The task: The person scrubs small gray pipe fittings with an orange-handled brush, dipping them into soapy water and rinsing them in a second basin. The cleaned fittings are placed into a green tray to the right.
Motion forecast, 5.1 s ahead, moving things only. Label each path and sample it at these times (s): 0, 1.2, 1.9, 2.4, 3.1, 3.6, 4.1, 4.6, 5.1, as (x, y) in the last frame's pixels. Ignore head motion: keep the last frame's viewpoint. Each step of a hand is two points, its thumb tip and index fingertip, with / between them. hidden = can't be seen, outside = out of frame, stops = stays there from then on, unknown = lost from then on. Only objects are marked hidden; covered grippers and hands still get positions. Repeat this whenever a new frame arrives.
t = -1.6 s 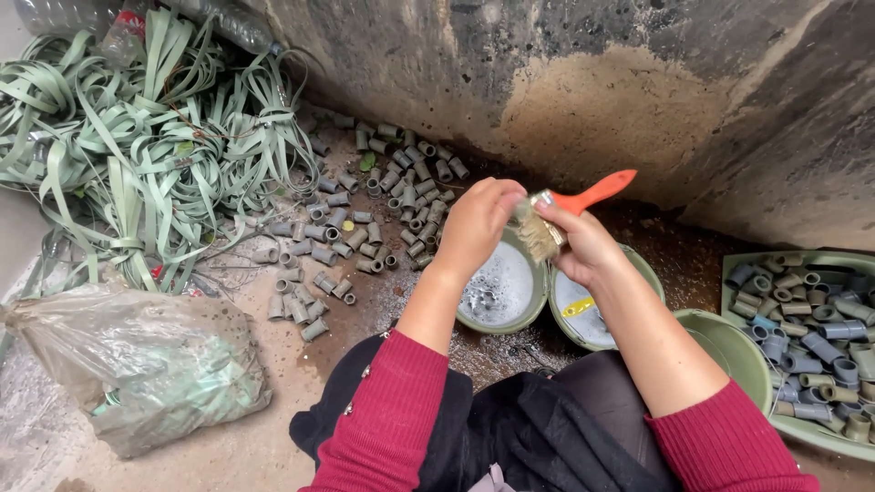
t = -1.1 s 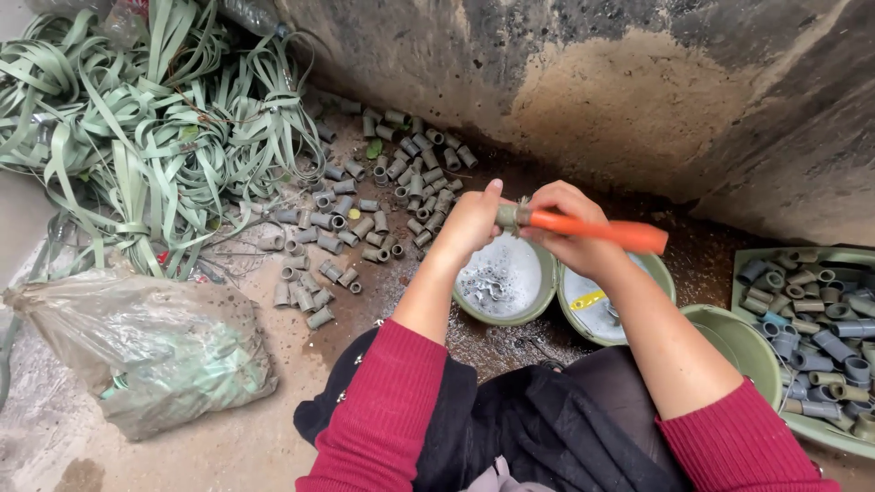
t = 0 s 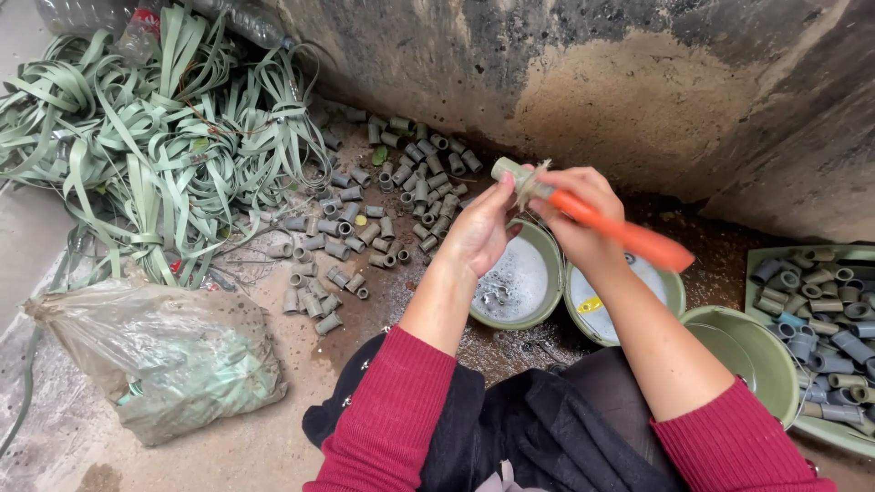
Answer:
orange-handled paintbrush: (595, 221) (544, 213) (567, 220) (580, 219) (576, 207) (577, 235) (592, 226) (639, 197) (632, 192)
small gray pipe fitting: (509, 172) (499, 176) (504, 176) (492, 182) (522, 163) (528, 180) (543, 183) hidden hidden
left hand: (512, 169)/(533, 170) (494, 169)/(516, 179) (504, 174)/(516, 181) (491, 173)/(505, 182) (530, 166)/(545, 157) (536, 176)/(544, 191) (551, 195)/(551, 180) (497, 245)/(491, 248) (510, 293)/(509, 284)
right hand: (535, 202)/(542, 183) (531, 197)/(532, 171) (539, 201)/(534, 179) (576, 197)/(562, 176) (563, 184)/(541, 201) (558, 200)/(550, 188) (587, 192)/(564, 211) (614, 171)/(597, 188) (605, 170)/(586, 187)

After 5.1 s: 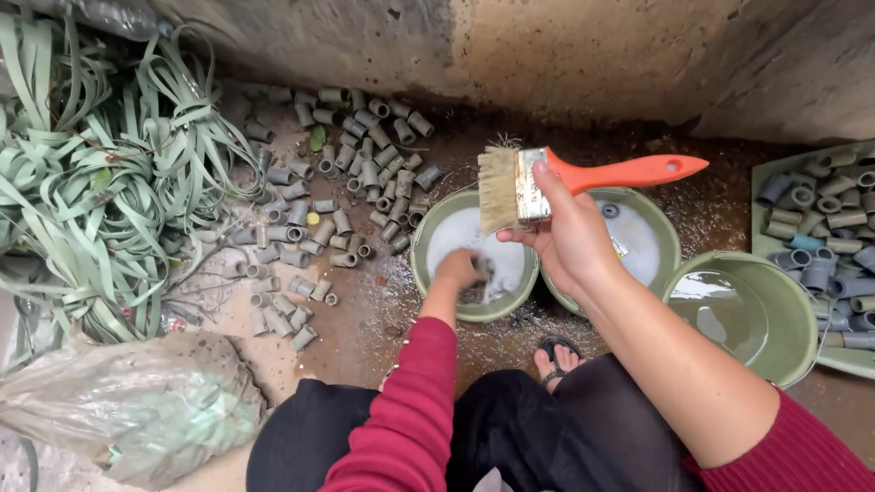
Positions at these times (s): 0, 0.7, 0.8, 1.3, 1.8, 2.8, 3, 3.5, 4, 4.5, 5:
orange-handled paintbrush: (577, 179) (538, 211) (556, 207) (535, 225) (588, 186) (547, 202) (546, 204) (555, 196) (546, 185) (560, 166) (510, 182)
small gray pipe fitting: hidden (476, 225) (477, 231) (467, 247) (575, 282) hidden hidden hidden hidden hidden hidden
small gray pipe fitting: hidden hidden hidden hidden hidden hidden hidden (488, 233) (492, 218) (433, 225) (427, 223)
left hand: (482, 278)/(480, 266) (491, 250)/(480, 220) (490, 249)/(478, 223) (472, 249)/(480, 235) (571, 294)/(565, 263) (479, 294)/(476, 292) (482, 289)/(475, 274) (479, 237)/(489, 229) (487, 224)/(492, 217) (464, 224)/(455, 220) (436, 215)/(460, 231)
right hand: (535, 160)/(522, 177) (518, 233)/(523, 210) (525, 227)/(532, 206) (504, 240)/(517, 215) (536, 200)/(563, 181) (495, 222)/(513, 205) (492, 223)/(511, 205) (520, 208)/(527, 172) (504, 212)/(521, 187) (516, 181)/(528, 171) (470, 197)/(480, 166)

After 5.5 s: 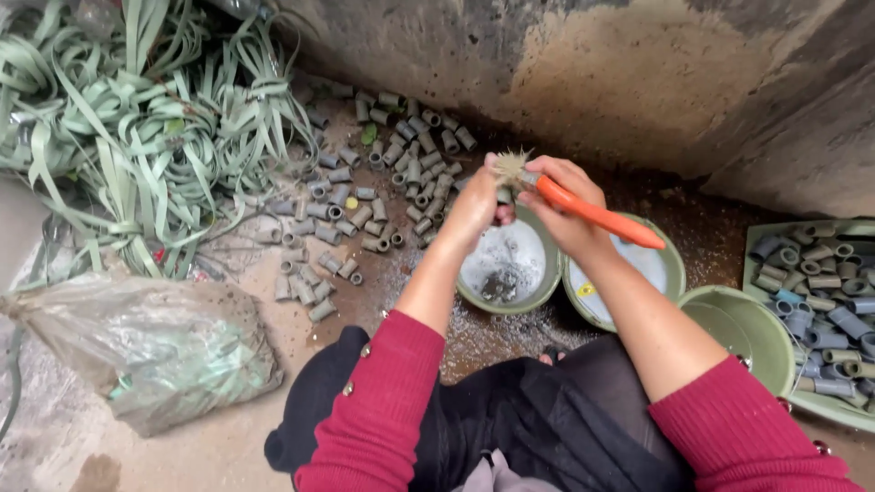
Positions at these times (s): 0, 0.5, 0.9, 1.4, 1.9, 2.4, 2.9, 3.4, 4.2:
orange-handled paintbrush: (574, 204) (577, 209) (576, 204) (561, 215) (605, 205) (585, 205) (588, 211) (598, 246) (581, 227)
small gray pipe fitting: (503, 193) (497, 198) (496, 180) (483, 169) (516, 186) (518, 188) (508, 189) (513, 233) (489, 209)
left hand: (493, 157)/(515, 187) (489, 161)/(512, 199) (483, 160)/(506, 184) (462, 149)/(489, 167) (506, 152)/(524, 177) (505, 160)/(531, 181) (494, 160)/(516, 172) (495, 189)/(516, 207) (463, 191)/(503, 198)
right hand: (519, 195)/(532, 168) (527, 201)/(533, 182) (527, 200)/(537, 181) (544, 221)/(538, 202) (548, 190)/(565, 159) (552, 194)/(552, 178) (551, 196)/(554, 175) (533, 231)/(540, 201) (546, 211)/(544, 192)

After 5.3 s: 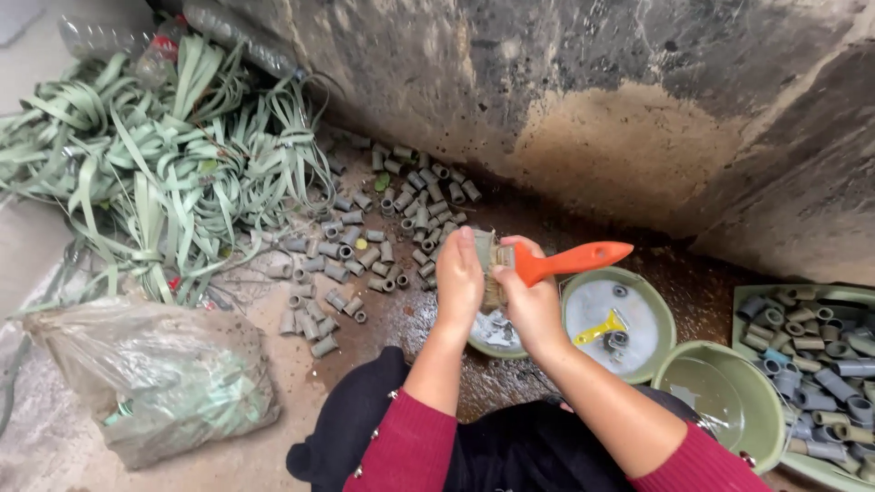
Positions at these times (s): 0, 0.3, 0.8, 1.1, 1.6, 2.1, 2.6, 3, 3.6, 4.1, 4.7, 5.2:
orange-handled paintbrush: (550, 265) (573, 242) (618, 227) (565, 258) (583, 261) (597, 303) (548, 259) (559, 317) (560, 285) (578, 274) (583, 277) (575, 259)
small gray pipe fitting: (483, 249) (498, 257) (496, 259) (484, 251) (493, 253) (495, 280) (496, 263) (490, 288) (481, 270) (486, 279) (491, 275) (498, 274)
left hand: (473, 229)/(483, 239) (484, 236)/(492, 242) (477, 232)/(513, 250) (466, 228)/(501, 239) (483, 233)/(508, 232) (491, 245)/(510, 245) (502, 251)/(493, 255) (485, 250)/(492, 277) (481, 240)/(483, 268) (480, 242)/(480, 266) (490, 239)/(494, 265) (483, 238)/(499, 257)
right hand: (504, 263)/(508, 238) (527, 236)/(533, 216) (567, 207)/(581, 186) (516, 257)/(511, 236) (545, 252)/(539, 240) (533, 290)/(524, 281) (528, 261)/(516, 273) (518, 291)/(506, 282) (523, 276)/(520, 265) (537, 263)/(534, 256) (526, 297)/(529, 296) (524, 271)/(529, 263)

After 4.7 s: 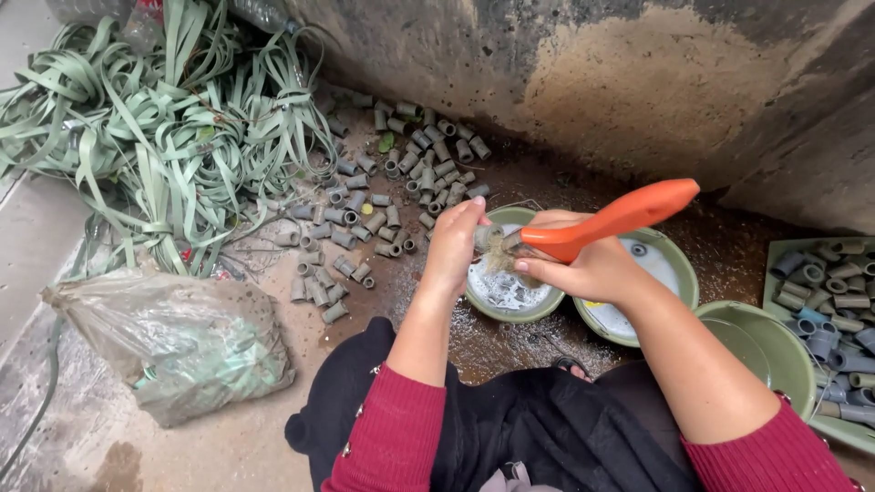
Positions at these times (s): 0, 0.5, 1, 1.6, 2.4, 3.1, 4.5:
orange-handled paintbrush: (581, 235) (577, 216) (578, 192) (630, 164) (572, 268) (565, 213) (553, 242)
small gray pipe fitting: (484, 236) (491, 236) (499, 235) (504, 220) (480, 204) (490, 199) (488, 201)
left hand: (482, 198)/(487, 225) (474, 196)/(493, 217) (483, 200)/(497, 223) (481, 197)/(523, 226) (468, 194)/(478, 192) (489, 197)/(487, 173) (462, 192)/(487, 201)
right hand: (519, 259)/(522, 258) (521, 231)/(527, 222) (523, 207)/(528, 211) (565, 170)/(573, 171) (528, 235)/(513, 221) (526, 214)/(518, 217) (528, 206)/(546, 186)

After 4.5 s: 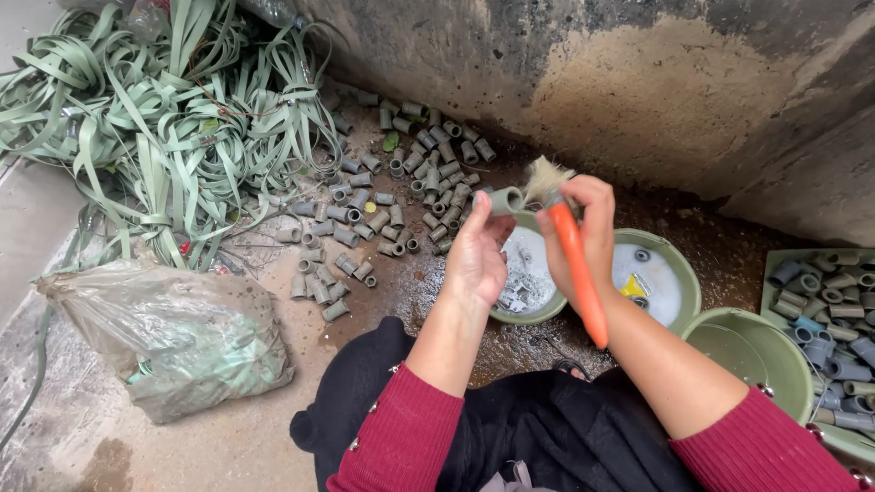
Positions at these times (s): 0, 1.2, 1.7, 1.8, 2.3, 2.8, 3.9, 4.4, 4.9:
orange-handled paintbrush: (570, 245) (612, 203) (596, 195) (592, 197) (617, 199) (622, 198) (597, 264) (593, 235) (617, 211)
small gray pipe fitting: (503, 202) (521, 205) (509, 280) (510, 274) (516, 235) (537, 240) (522, 239) (521, 229) (523, 231)
left hand: (478, 192)/(501, 203) (518, 193)/(526, 200) (523, 290)/(508, 283) (514, 301)/(502, 295) (507, 221)/(519, 234) (517, 231)/(529, 241) (501, 221)/(518, 223) (518, 232)/(507, 208) (532, 238)/(511, 214)
right hand: (546, 208)/(566, 189) (556, 204)/(576, 183) (566, 208)/(577, 193) (562, 213)/(573, 198) (583, 194)/(588, 183) (577, 190)/(584, 169) (567, 253)/(550, 242) (560, 233)/(557, 236) (569, 222)/(578, 201)

